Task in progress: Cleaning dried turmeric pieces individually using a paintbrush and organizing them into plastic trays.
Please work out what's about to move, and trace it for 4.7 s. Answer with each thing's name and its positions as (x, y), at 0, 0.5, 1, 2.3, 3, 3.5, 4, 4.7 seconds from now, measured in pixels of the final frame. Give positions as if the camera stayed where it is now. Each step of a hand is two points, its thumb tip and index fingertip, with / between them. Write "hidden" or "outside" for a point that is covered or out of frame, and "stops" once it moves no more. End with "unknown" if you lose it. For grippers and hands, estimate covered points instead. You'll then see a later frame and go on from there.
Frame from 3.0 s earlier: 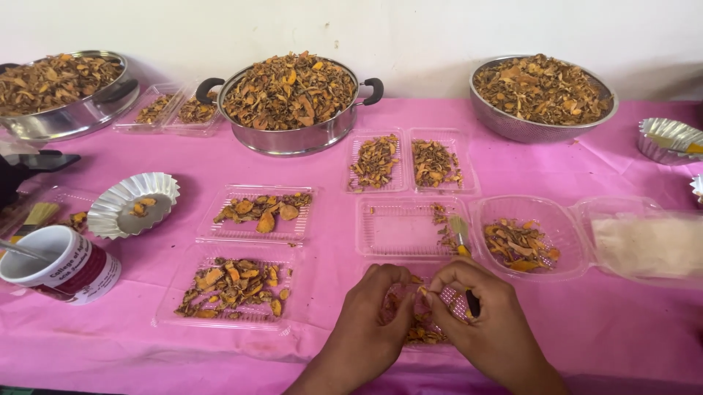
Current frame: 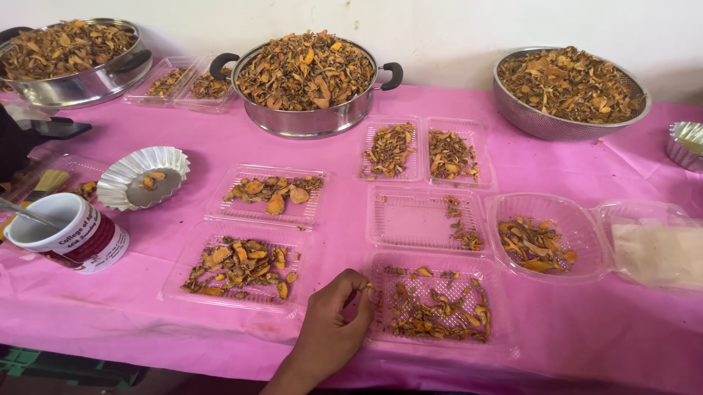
yellow-handled paintbrush: hidden hidden hidden (461, 273) (513, 317) (478, 356) (480, 260) (547, 213)
slender dried turmeric piece: (369, 286) (405, 287) (408, 291) (428, 295) (414, 286) (410, 285) (416, 299) hidden
left hand: (369, 293)/(368, 303) (410, 298)/(395, 313) (412, 297)/(401, 314) (423, 309)/(424, 313) (405, 303)/(396, 313) (403, 309)/(394, 314) (405, 312)/(399, 319) (382, 291)/(388, 292)

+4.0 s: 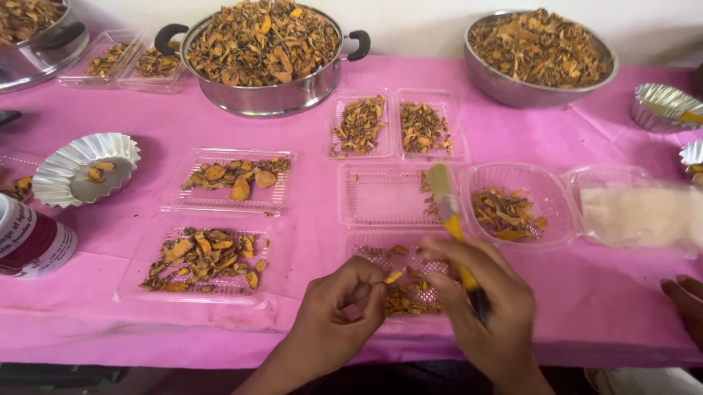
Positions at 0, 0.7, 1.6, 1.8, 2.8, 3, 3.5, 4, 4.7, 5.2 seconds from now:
yellow-handled paintbrush: (455, 233) (521, 180) (426, 212) (440, 211) (444, 239) (435, 241) (468, 254) (458, 318) (440, 264) (405, 260)
tapered dried turmeric piece: (399, 250) (399, 250) hidden hidden (414, 277) (410, 275) (382, 259) (379, 258) (385, 268) (391, 281)
left hand: (383, 291)/(376, 299) (358, 272)/(365, 272) (357, 275)/(360, 278) (355, 275)/(361, 276) (408, 281)/(405, 286) (408, 282)/(404, 289) (385, 264)/(372, 278) (382, 263)/(372, 275) (385, 271)/(377, 283) (390, 284)/(394, 283)
right hand: (440, 280)/(430, 255) (472, 213)/(483, 224) (451, 257)/(413, 251) (454, 258)/(417, 249) (426, 278)/(427, 273) (415, 276)/(419, 273) (499, 273)/(477, 251) (504, 352)/(465, 320) (449, 316)/(436, 284) (398, 296)/(396, 282)

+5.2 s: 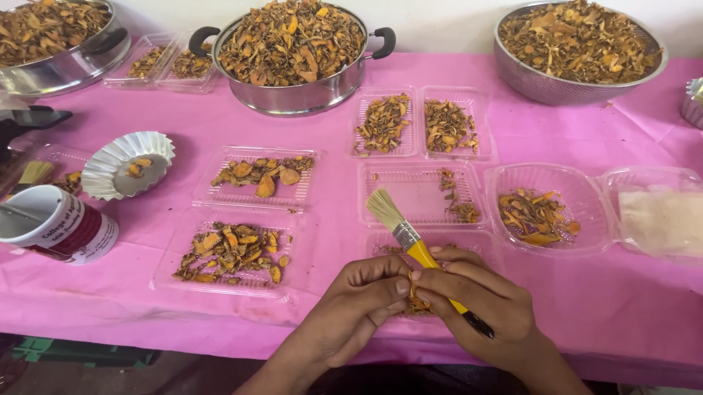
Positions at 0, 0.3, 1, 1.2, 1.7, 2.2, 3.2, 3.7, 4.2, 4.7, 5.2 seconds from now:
yellow-handled paintbrush: (426, 260) (431, 259) (431, 252) (436, 254) (468, 329) (461, 305) (426, 267) (433, 264) (494, 312) (475, 313) (510, 226)
tapered dried turmeric piece: (412, 281) (420, 283) (413, 264) (415, 264) (404, 252) (406, 263) (412, 288) (411, 267) (403, 252) (391, 251) hidden
left hand: (410, 284)/(415, 283) (413, 284)/(424, 287) (416, 276)/(411, 285) (415, 271)/(404, 285) (408, 264)/(403, 274) (405, 265)/(397, 276) (406, 284)/(396, 297) (408, 279)/(400, 292) (400, 262)/(393, 278) (391, 263)/(388, 275) (389, 270)/(394, 259)
right hand: (419, 295)/(416, 281) (427, 294)/(425, 281) (418, 270)/(418, 261) (429, 271)/(427, 262) (491, 343)/(463, 314) (487, 335)/(460, 312) (422, 292)/(412, 273) (424, 279)/(423, 261) (501, 333)/(476, 307) (495, 329)/(457, 310) (484, 242)/(479, 236)

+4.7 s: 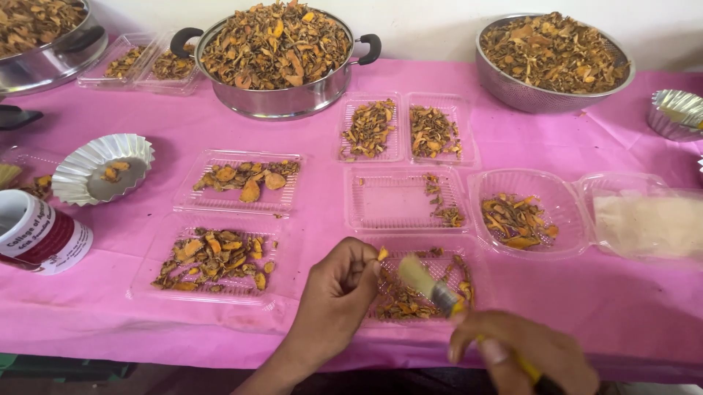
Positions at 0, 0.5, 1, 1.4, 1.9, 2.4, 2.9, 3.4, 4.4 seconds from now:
yellow-handled paintbrush: (466, 315) (498, 229) (469, 223) (399, 249) (437, 263) (477, 272) (486, 317) (456, 320) (482, 308)
left hand: (382, 266)/(379, 279) (380, 274)/(385, 263) (354, 281)/(369, 274) (353, 281)/(364, 278) (392, 273)/(396, 281) (384, 264)/(382, 279) (390, 263)/(387, 279) (385, 263)/(387, 278) (392, 280)/(384, 298)
right hand: (484, 331)/(448, 313) (472, 245)/(468, 240) (450, 252)/(452, 255) (380, 292)/(378, 291) (399, 280)/(400, 272) (488, 289)/(473, 260) (512, 354)/(474, 315) (468, 318)/(455, 333) (505, 331)/(490, 296)

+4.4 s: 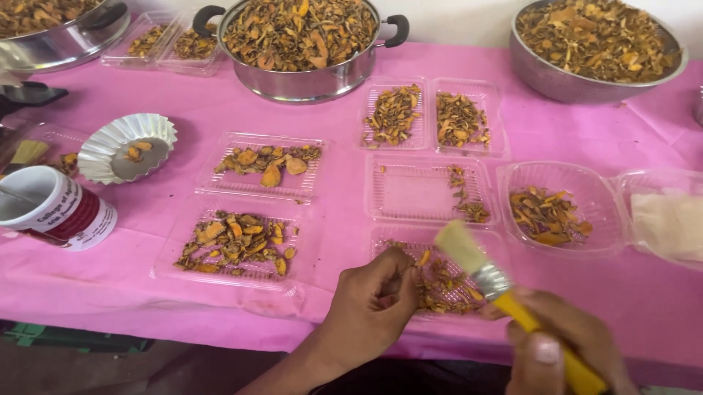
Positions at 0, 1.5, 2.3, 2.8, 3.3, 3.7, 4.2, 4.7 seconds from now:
yellow-handled paintbrush: (515, 309) (596, 185) (481, 241) (426, 262) (426, 260) (425, 256) (434, 245) (445, 248)
left hand: (418, 274)/(410, 293) (392, 276)/(404, 255) (376, 279)/(392, 253) (374, 280)/(391, 258) (374, 278)/(390, 260) (377, 278)/(390, 262) (378, 276)/(391, 265) (382, 275)/(393, 271)
right hand: (542, 336)/(523, 297) (554, 202)/(569, 214) (486, 290)/(458, 282) (439, 302)/(391, 298) (425, 302)/(410, 305) (417, 305)/(406, 303) (427, 291)/(441, 296) (431, 293)/(434, 297)

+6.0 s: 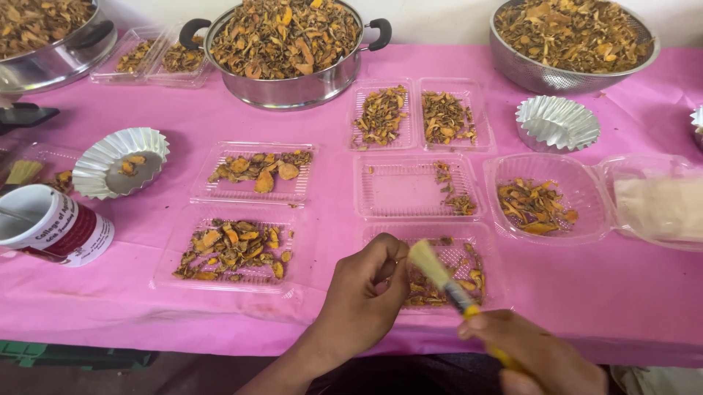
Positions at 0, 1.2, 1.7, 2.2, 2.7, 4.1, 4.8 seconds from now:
yellow-handled paintbrush: (475, 316) (480, 295) (450, 286) (445, 277) hidden (429, 228) (582, 212)
small orange turmeric piece: hidden (408, 257) (411, 290) (416, 303) (410, 257) hidden hidden
left hand: (408, 266)/(406, 276) (405, 265)/(406, 273) (401, 288)/(407, 294) (417, 294)/(419, 295) (406, 276)/(396, 280) (379, 277)/(376, 275) (452, 194)/(446, 197)
right hand: (500, 339)/(469, 330) (473, 296)/(459, 285) (421, 293)/(426, 282) (435, 302)/(422, 285) unknown

